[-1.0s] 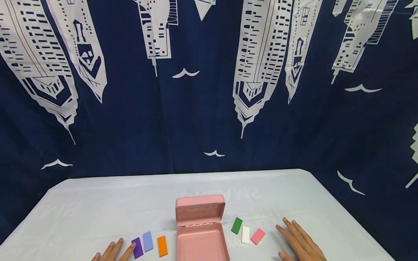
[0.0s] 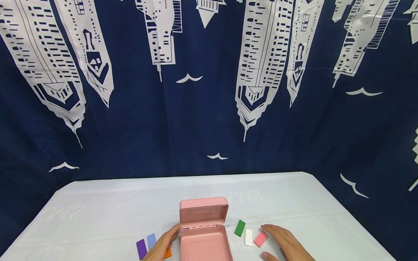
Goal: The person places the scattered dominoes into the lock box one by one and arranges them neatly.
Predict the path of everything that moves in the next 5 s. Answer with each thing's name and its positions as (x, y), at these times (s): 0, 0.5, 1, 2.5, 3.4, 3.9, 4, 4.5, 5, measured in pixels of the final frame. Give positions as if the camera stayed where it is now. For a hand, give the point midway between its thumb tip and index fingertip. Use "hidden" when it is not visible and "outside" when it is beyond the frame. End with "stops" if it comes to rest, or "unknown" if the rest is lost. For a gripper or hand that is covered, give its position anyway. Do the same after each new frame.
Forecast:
pink domino: (261, 239) (261, 235) (260, 232) (261, 235) (259, 231) (258, 231) (259, 230) (255, 227) (239, 234)
orange domino: (168, 252) (167, 244) (165, 236) (158, 237) stops
right hand: (264, 241) (262, 238) (260, 235) (260, 239) (259, 233) (260, 232) (260, 232) (257, 228) (242, 235)

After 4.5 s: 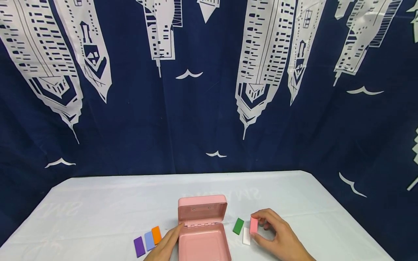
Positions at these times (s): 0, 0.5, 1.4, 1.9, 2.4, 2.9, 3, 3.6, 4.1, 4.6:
pink domino: (254, 225) (238, 233) (218, 248) (213, 248) (203, 244) (195, 246) (193, 247) (184, 246) (183, 249) (185, 252)
right hand: (256, 226) (240, 233) (222, 250) (215, 249) (205, 244) (197, 245) (195, 247) (185, 245) (185, 248) (187, 252)

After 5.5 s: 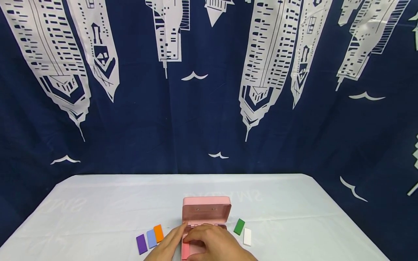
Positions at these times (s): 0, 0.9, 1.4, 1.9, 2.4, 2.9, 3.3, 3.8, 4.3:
right hand: (190, 251) (190, 250) (193, 247) (203, 242) (217, 241) (229, 237) (237, 230) (244, 221) (249, 222)

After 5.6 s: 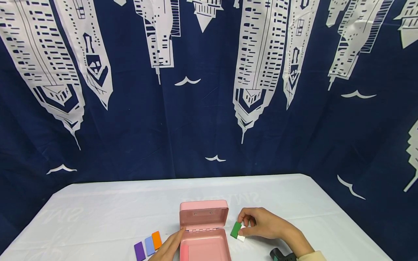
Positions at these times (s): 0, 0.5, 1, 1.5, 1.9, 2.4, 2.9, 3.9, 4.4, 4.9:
right hand: (245, 230) (243, 227) (234, 222) (233, 226) (231, 229) stops

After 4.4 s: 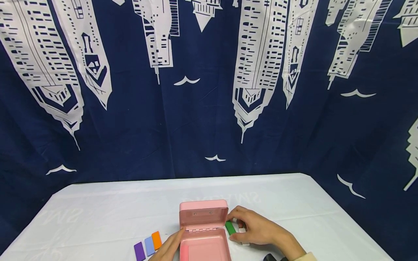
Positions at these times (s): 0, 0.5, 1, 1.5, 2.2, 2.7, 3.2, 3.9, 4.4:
green domino: (231, 228) (231, 227) (230, 225) (230, 223) (230, 217) (231, 210) (232, 208) (227, 212) (226, 215)
right hand: (232, 230) (232, 230) (231, 228) (231, 226) (231, 219) (232, 212) (234, 210) (229, 214) (226, 217)

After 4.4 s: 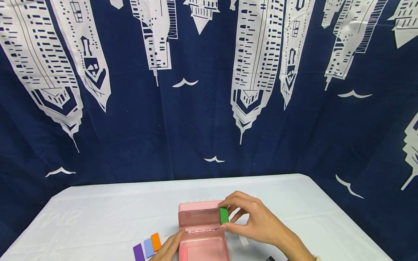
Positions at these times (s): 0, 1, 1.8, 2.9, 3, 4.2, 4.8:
green domino: (224, 215) (211, 235) (204, 249) (198, 256) (198, 256) (191, 254) (191, 255)
right hand: (225, 217) (214, 236) (205, 250) (202, 257) (202, 257) (199, 256) (198, 254)

